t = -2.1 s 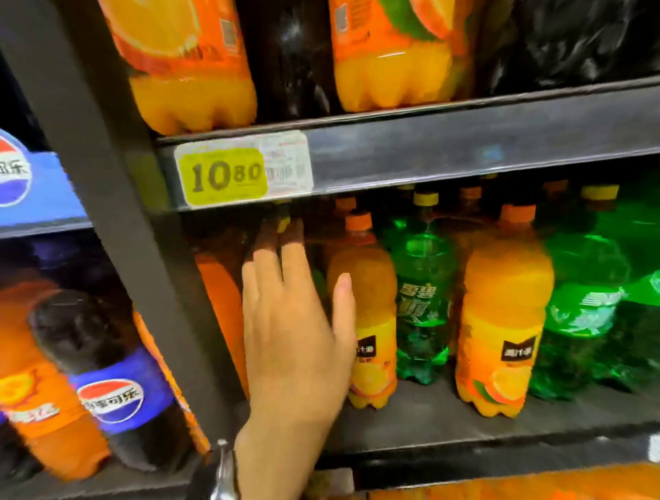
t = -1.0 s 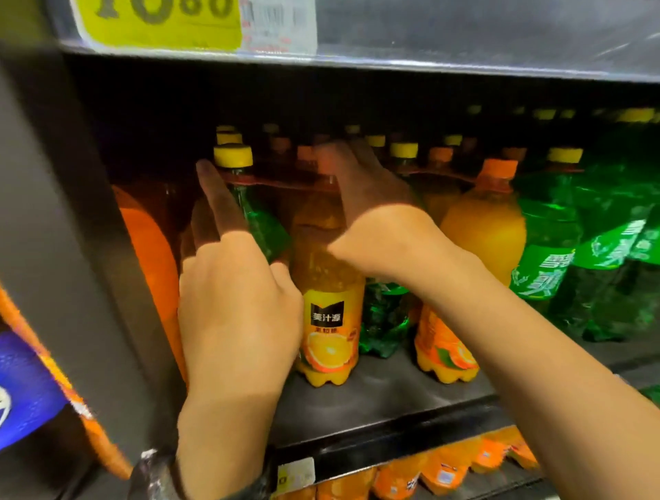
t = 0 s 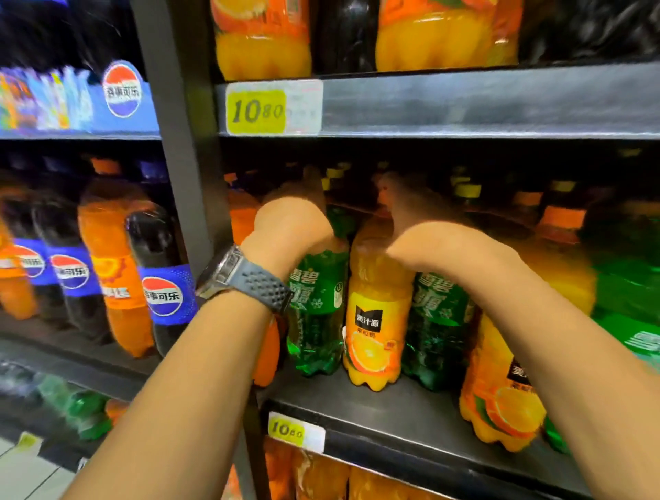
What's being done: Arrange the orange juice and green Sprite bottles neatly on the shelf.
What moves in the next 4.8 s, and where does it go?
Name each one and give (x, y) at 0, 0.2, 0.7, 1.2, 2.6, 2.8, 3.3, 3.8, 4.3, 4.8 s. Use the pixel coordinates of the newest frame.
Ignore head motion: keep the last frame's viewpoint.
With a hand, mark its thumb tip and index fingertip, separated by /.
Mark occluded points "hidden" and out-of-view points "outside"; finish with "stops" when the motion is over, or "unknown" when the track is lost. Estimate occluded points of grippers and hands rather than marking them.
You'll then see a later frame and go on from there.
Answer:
left hand: (345, 250)/(315, 172) (340, 245)/(310, 183) (347, 241)/(316, 167) (395, 193)/(354, 194) (492, 280)/(490, 196) (496, 276)/(489, 195) (595, 228)/(541, 155) outside outside outside
right hand: (365, 249)/(373, 179) (363, 247)/(377, 176) (370, 251)/(376, 177) (534, 268)/(554, 161) (523, 288)/(529, 190) (523, 286)/(531, 191) outside outside outside outside

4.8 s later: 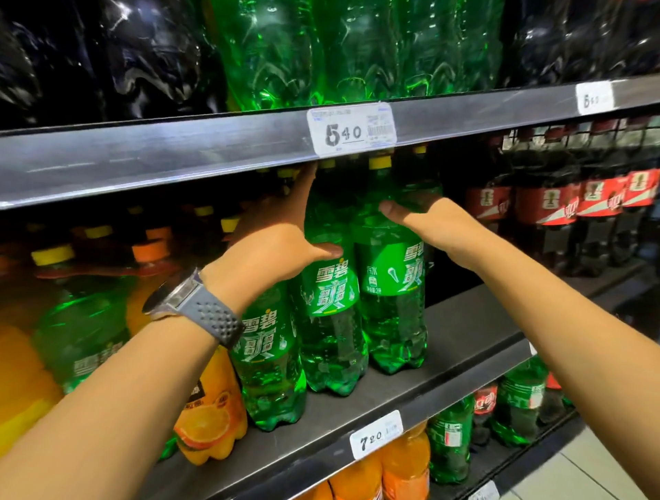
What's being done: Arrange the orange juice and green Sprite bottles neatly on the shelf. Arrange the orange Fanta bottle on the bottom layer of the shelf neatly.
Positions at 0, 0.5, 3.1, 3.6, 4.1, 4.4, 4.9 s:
left hand: (346, 254)/(315, 154) (336, 271)/(315, 210) unknown
right hand: (379, 205)/(401, 205) (386, 205)/(415, 199) unknown

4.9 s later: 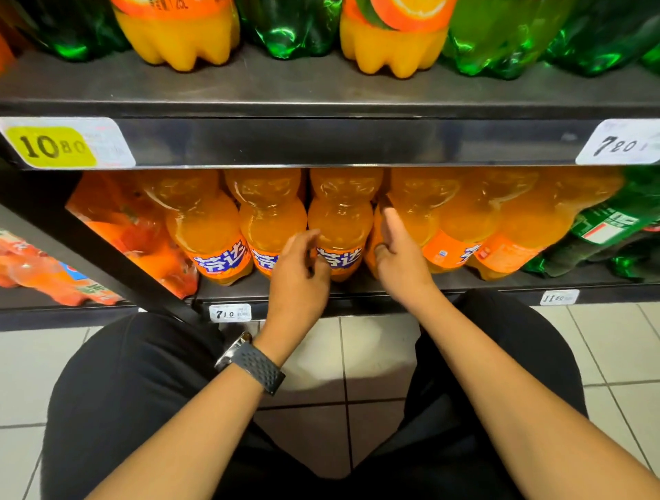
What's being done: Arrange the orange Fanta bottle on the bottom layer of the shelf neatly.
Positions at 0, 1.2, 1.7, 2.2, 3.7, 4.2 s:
orange Fanta bottle: (410, 219) (409, 225) (406, 222) (407, 219) (393, 231) (393, 231)
left hand: (321, 257)/(316, 223) (405, 278)/(387, 237) (392, 267)/(381, 222) (410, 244)/(396, 209) (503, 229)/(473, 205) (508, 207)/(481, 220)
right hand: (373, 243)/(372, 210) (451, 240)/(447, 208) (446, 248)/(439, 214) (429, 240)/(438, 206) (600, 192)/(586, 199) (585, 187)/(588, 149)

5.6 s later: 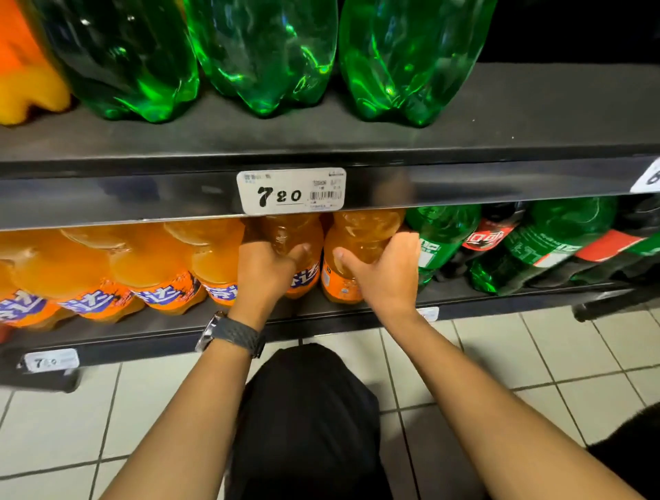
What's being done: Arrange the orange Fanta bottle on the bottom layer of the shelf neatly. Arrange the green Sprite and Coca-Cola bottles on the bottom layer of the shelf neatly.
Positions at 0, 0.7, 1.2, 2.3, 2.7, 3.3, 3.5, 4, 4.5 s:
green Sprite bottle: (438, 239) (438, 239) (438, 239) (432, 245) (427, 242) (420, 244) stops
left hand: (308, 242)/(296, 247) (368, 294)/(362, 253) (355, 289)/(332, 249) (442, 308)/(417, 244) (449, 302)/(430, 248) (429, 294)/(419, 241) (439, 300)/(435, 245) (477, 287)/(473, 246) (505, 288)/(497, 255)
right hand: (339, 248)/(382, 244) (388, 263)/(381, 236) (395, 283)/(378, 255) (447, 275)/(439, 234) (448, 278)/(446, 230) (447, 281)/(444, 238) (444, 280)/(445, 232) (498, 271)/(501, 246) (539, 265)/(552, 254)

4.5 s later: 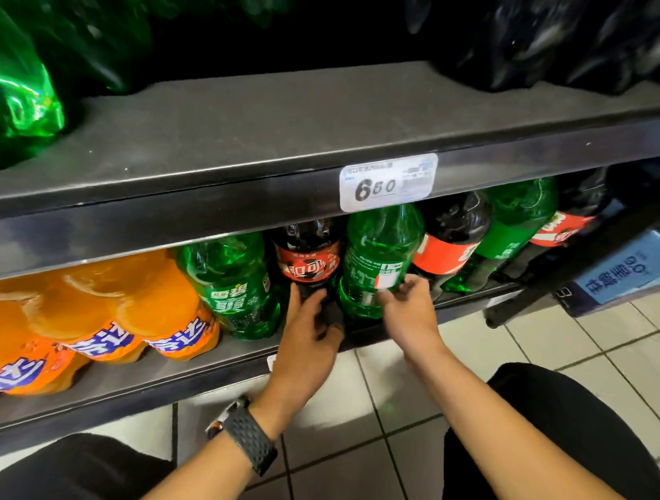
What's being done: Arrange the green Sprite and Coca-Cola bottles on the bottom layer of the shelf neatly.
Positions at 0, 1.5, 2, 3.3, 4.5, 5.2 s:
green Sprite bottle: (377, 261) (382, 251) (381, 256) (383, 258) (396, 253) (396, 253)
left hand: (337, 324)/(329, 285) (407, 326)/(365, 272) (396, 290)/(355, 246) (391, 282)/(394, 284) (473, 292)/(454, 244) (472, 302)/(465, 257)
right hand: (378, 289)/(391, 275) (403, 250)/(425, 216) (375, 249)/(423, 224) (401, 232)/(421, 232) (477, 293)/(467, 243) (486, 280)/(473, 241)

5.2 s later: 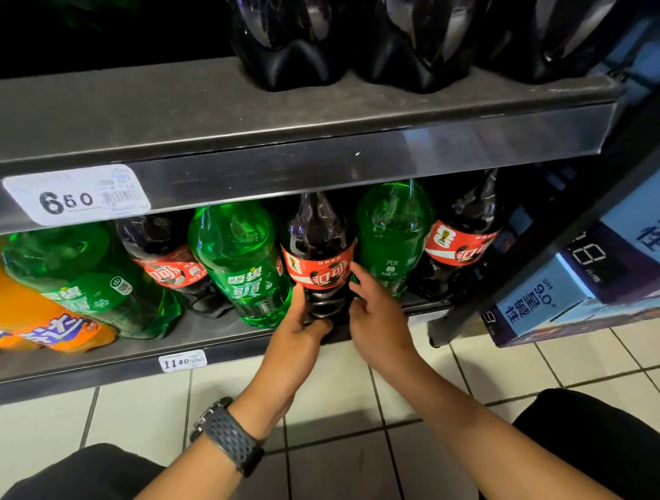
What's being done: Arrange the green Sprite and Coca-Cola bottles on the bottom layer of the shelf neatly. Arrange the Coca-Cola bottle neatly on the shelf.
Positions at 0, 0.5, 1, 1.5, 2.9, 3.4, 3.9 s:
left hand: (329, 324)/(327, 274) (368, 328)/(358, 298) (397, 316)/(384, 266) (394, 312)/(379, 259) (415, 135)/(463, 81) unknown
right hand: (355, 300)/(348, 255) (420, 291)/(406, 281) (418, 301)/(407, 256) (413, 297)/(410, 256) (460, 107)/(456, 77) unknown

